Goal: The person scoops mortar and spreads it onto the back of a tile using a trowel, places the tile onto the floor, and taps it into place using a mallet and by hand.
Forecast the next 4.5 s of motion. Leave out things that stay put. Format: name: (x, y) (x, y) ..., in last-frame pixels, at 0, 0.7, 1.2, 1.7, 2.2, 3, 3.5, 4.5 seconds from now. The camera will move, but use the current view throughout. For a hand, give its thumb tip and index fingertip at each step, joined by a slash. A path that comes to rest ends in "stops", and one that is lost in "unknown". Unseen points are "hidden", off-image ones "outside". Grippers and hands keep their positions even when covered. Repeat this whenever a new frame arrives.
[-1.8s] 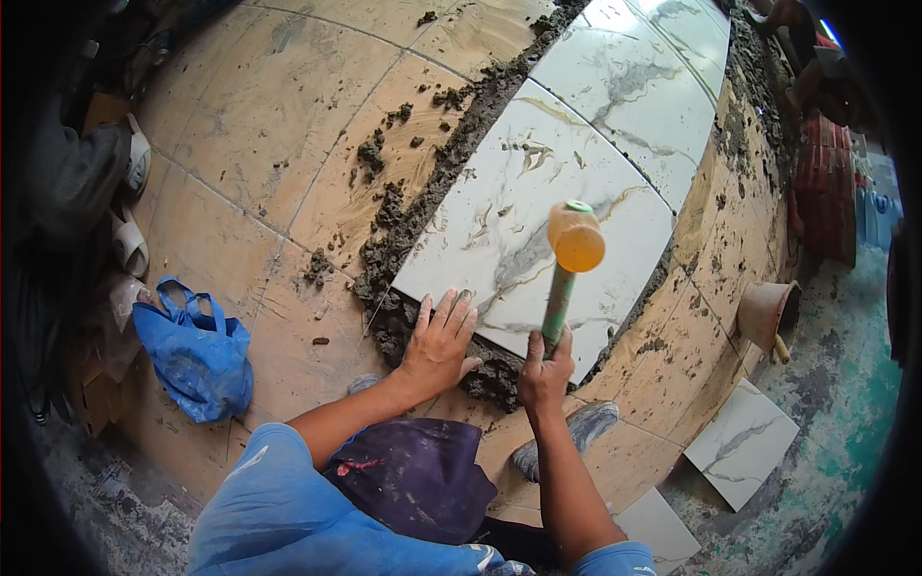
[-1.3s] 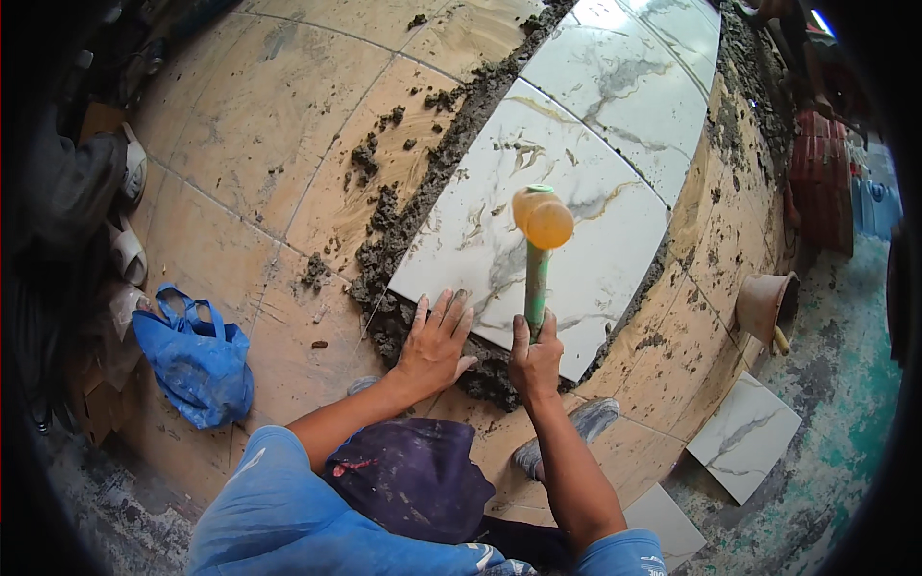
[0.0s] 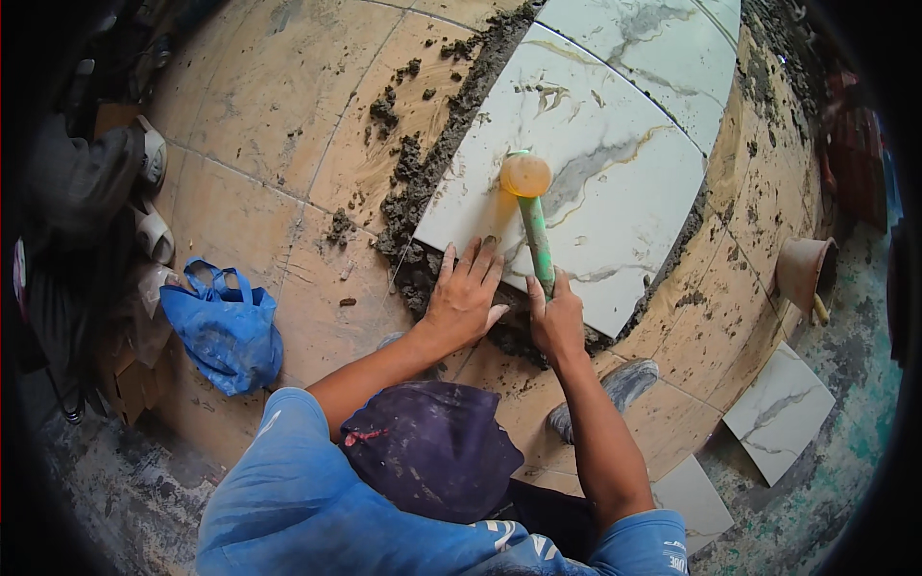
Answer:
rubber mallet with orange head and green handle: (532, 210) (564, 135) (619, 218) (632, 220) (632, 219) (621, 260) (606, 350) (600, 298)
left hand: (502, 310)/(499, 260) (529, 217)/(521, 147) (526, 218)/(517, 145) (537, 202)/(522, 133) (583, 146)/(606, 66) (592, 148)/(612, 67) (536, 287)/(582, 216) (528, 296)/(573, 238)
right hand: (535, 280)/(552, 271) (560, 209)/(574, 213) (589, 272)/(595, 268) (603, 276)/(605, 274) (608, 265)/(611, 269) (589, 307)/(593, 309) (574, 373)/(586, 373) (579, 343)/(591, 340)

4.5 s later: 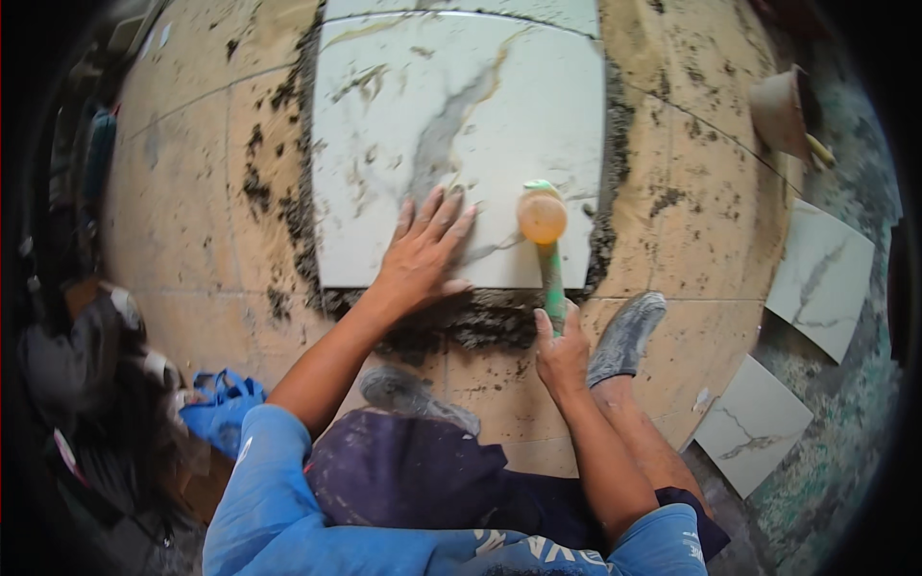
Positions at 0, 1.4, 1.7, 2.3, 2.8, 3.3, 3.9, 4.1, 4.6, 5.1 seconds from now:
rubber mallet with orange head and green handle: (547, 252) (594, 176) (564, 197) (492, 163) (486, 128) (735, 181) (690, 163) (693, 164) (691, 164) (663, 97)
left hand: (463, 287)/(474, 208) (476, 58)/(433, 7) (443, 186)/(396, 140) (319, 118)/(271, 87) (400, 193)/(362, 143) (253, 263)/(240, 248) (200, 446)/(157, 403) (351, 445)/(303, 396) (492, 244)/(488, 166) (521, 112)/(503, 20)
right hand: (541, 311)/(560, 299) (567, 231)/(557, 237) (553, 266)/(553, 269) (501, 246)/(510, 249) (495, 202)/(502, 209) (745, 255)/(754, 235) (687, 223)/(699, 217) (675, 247)/(689, 236) (681, 219)/(700, 207) (682, 177)/(677, 161)

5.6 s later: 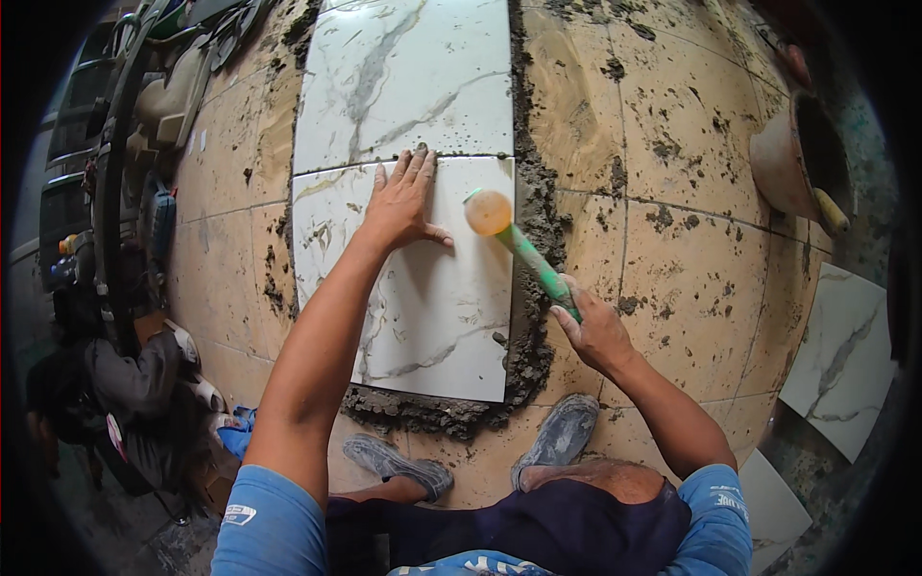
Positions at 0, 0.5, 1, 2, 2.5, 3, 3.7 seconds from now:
rubber mallet with orange head and green handle: (516, 243) (530, 244) (531, 250) (528, 320) (483, 232) (473, 234) hidden
left hand: (448, 247)/(427, 151) (453, 246)/(432, 153) (393, 264)/(344, 200) (425, 337)/(362, 299) (399, 268)/(343, 221) (400, 256)/(349, 217) (150, 338)/(143, 299)
right hand: (559, 310)/(567, 275) (562, 315)/(571, 282) (561, 323)/(571, 298) (560, 371)/(566, 352) (526, 311)/(529, 278) (514, 314)/(527, 285) unknown

